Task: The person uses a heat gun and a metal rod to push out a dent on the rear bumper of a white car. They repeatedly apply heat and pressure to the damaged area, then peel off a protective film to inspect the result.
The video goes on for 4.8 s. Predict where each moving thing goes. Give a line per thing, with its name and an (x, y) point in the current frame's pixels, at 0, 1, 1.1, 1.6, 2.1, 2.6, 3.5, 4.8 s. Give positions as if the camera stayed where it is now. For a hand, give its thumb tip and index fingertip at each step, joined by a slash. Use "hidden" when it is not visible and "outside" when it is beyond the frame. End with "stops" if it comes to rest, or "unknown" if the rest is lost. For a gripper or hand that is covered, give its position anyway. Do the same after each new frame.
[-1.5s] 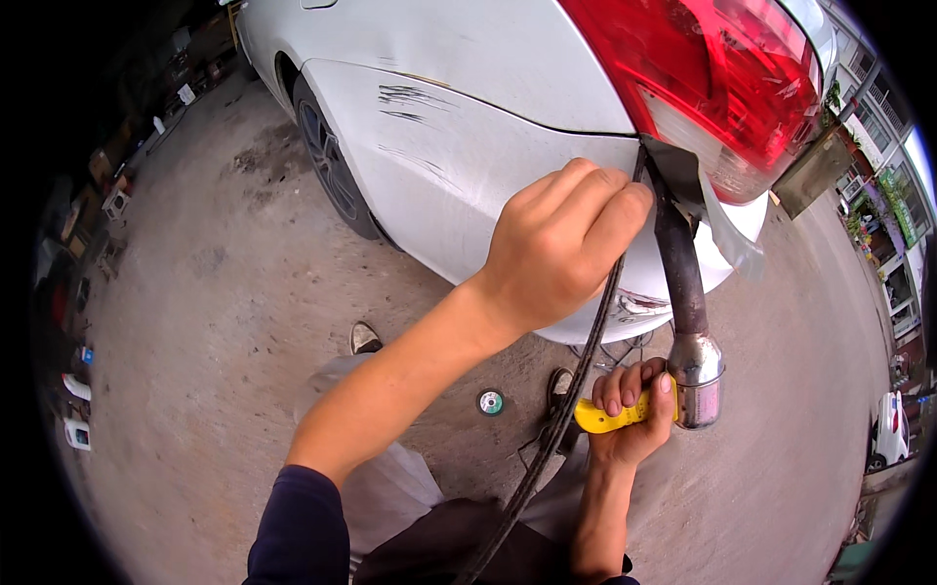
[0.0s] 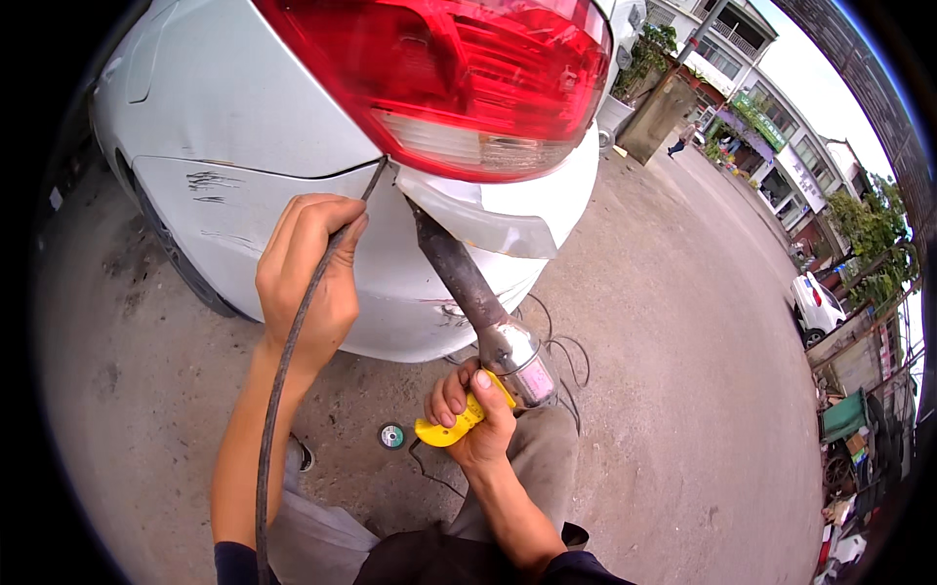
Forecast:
heat gun with yellow handle: (498, 336) (517, 328) (516, 331) (514, 330) (512, 328) (513, 327) (514, 328) (517, 321)
long thin black rod: (281, 373) (396, 396) (398, 396) (395, 398) (388, 406) (424, 392) (432, 388) (379, 409)
left hand: (360, 219)/(360, 210) (380, 231)/(373, 217) (380, 230)/(373, 216) (381, 228)/(375, 215) (380, 225)/(374, 210) (390, 236)/(387, 219) (389, 246)/(394, 225) (383, 215)/(375, 209)
right hand: (486, 376)/(467, 381) (511, 362)/(487, 372) (511, 362)/(486, 372) (509, 363)/(484, 373) (506, 361)/(481, 371) (508, 362)/(485, 369) (510, 364)/(486, 371) (519, 349)/(496, 361)

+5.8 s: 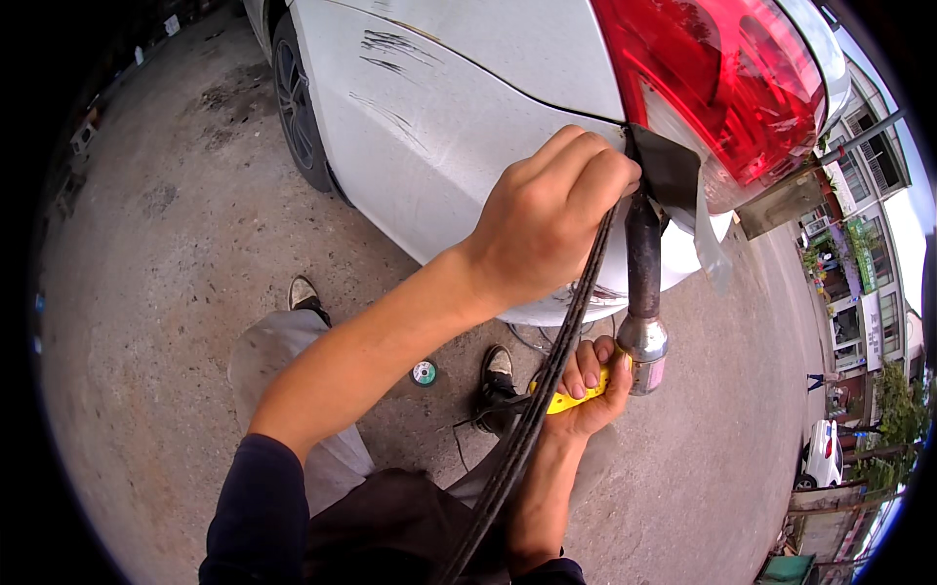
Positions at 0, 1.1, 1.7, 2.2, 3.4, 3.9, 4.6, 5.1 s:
long thin black rod: (558, 358) (562, 361) (563, 369) (547, 376) (560, 373) (582, 373) (596, 373) (612, 373)
left hand: (611, 189)/(622, 178) (592, 204)/(605, 191) (599, 195)/(614, 186) (603, 195)/(618, 184) (606, 199)/(619, 191) (612, 198)/(627, 191) (611, 202)/(628, 190) (610, 209)/(631, 193)

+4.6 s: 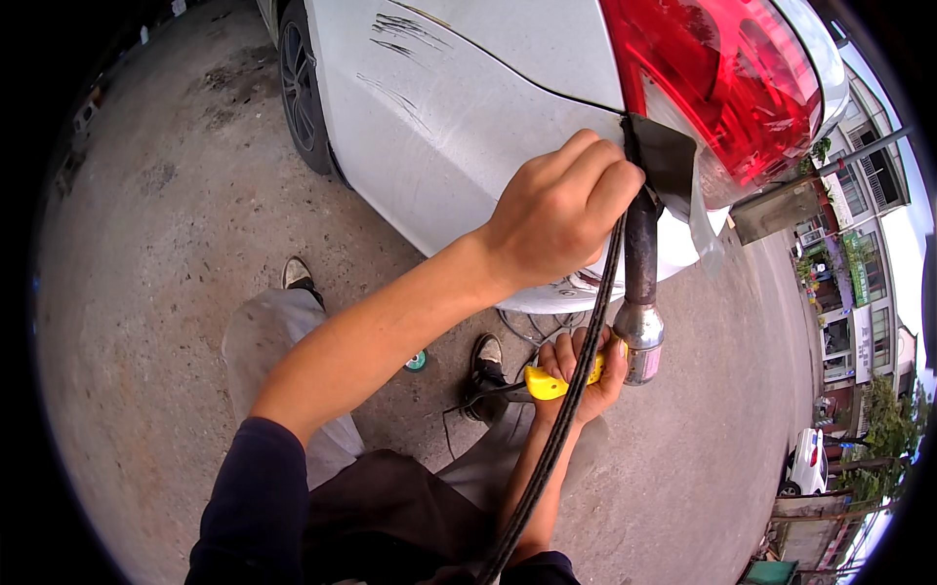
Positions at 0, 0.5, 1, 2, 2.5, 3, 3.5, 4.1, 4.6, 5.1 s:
long thin black rod: (590, 351) (605, 351) (612, 350) (620, 351) (529, 320) (556, 354) (608, 370) (667, 398) (684, 398) (707, 394)
left hand: (609, 185)/(627, 174) (609, 192)/(630, 178) (619, 194)/(631, 179) (623, 198)/(627, 187) (616, 185)/(631, 178) (604, 220)/(621, 186) (619, 223)/(635, 197) (650, 234)/(650, 203) (649, 252)/(647, 216) (653, 250)/(654, 217)
right hand: (624, 345)/(602, 342) (627, 346)/(605, 347) (628, 345)/(605, 345) (625, 346)/(601, 347) (615, 342)/(590, 342) (622, 344)/(598, 347) (631, 338)/(611, 340) (640, 337)/(619, 342) stops

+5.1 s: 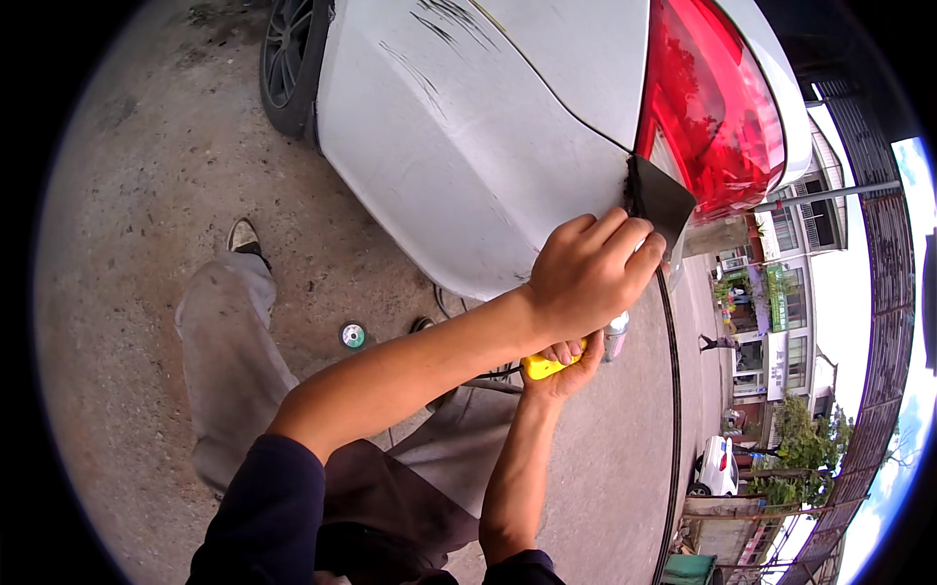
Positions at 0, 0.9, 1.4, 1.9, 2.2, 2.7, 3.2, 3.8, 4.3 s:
long thin black rod: (676, 373) (681, 372) (684, 370) (692, 368) (692, 368) (695, 367) (697, 366) (700, 366) (705, 366)

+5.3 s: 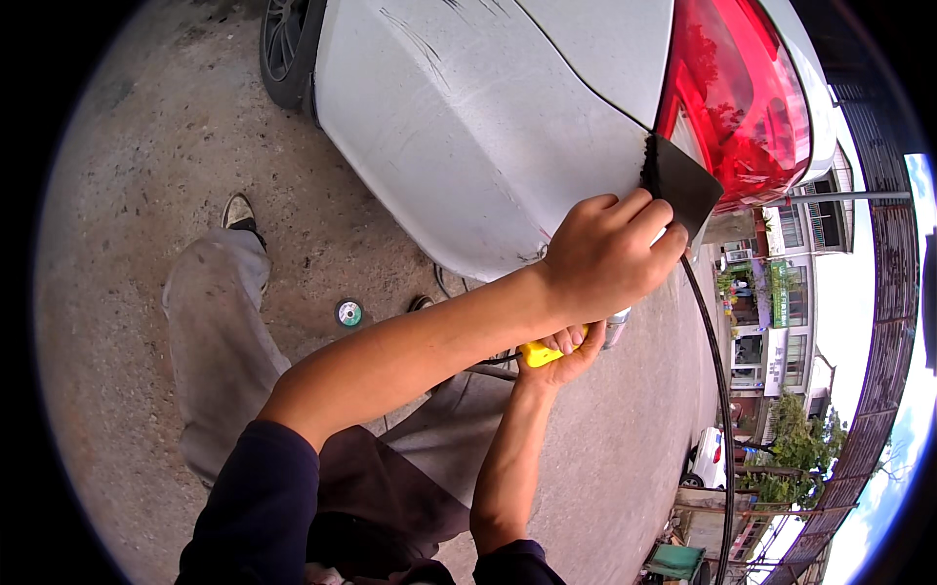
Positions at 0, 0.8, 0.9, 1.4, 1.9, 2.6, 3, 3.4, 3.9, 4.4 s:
heat gun with yellow handle: (618, 319) (616, 320) (616, 319) (613, 322) (612, 323) (611, 328) (553, 360) stops
long thin black rod: (720, 369) (731, 362) (734, 362) (738, 360) (744, 357) (751, 351) (754, 333) stops

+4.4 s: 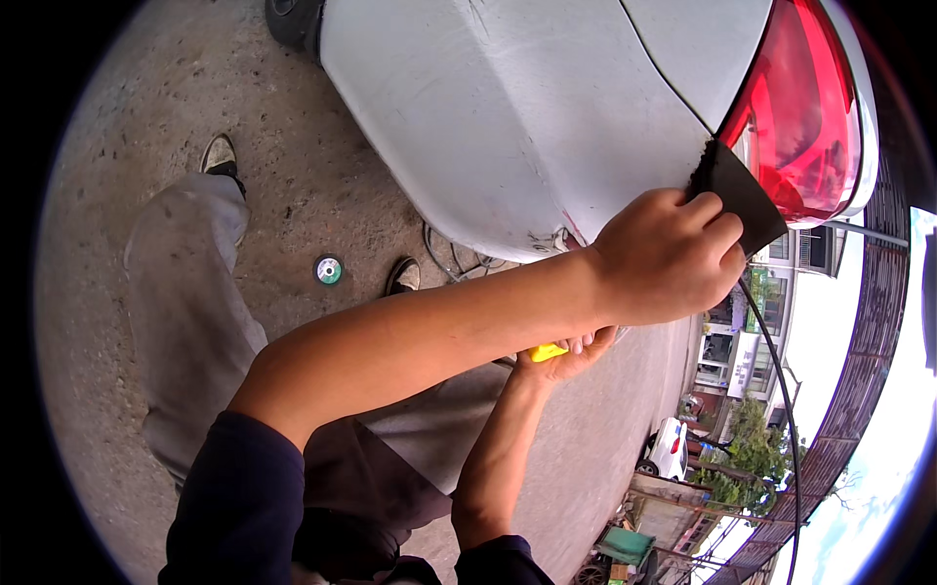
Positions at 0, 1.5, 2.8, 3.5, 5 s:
heat gun with yellow handle: (549, 351) (545, 349) (668, 554) (656, 360) (662, 359)
long thin black rod: (779, 370) (778, 370) (640, 252) (640, 282) (622, 284)
left hand: (704, 262)/(696, 262) (700, 263)/(692, 261) (657, 249)/(635, 251) (658, 250)/(652, 263) (631, 284)/(622, 298)
right hand: (615, 321)/(603, 327) (615, 318)/(600, 323) (630, 563)/(619, 551) (589, 364)/(586, 368) (607, 356)/(602, 360)

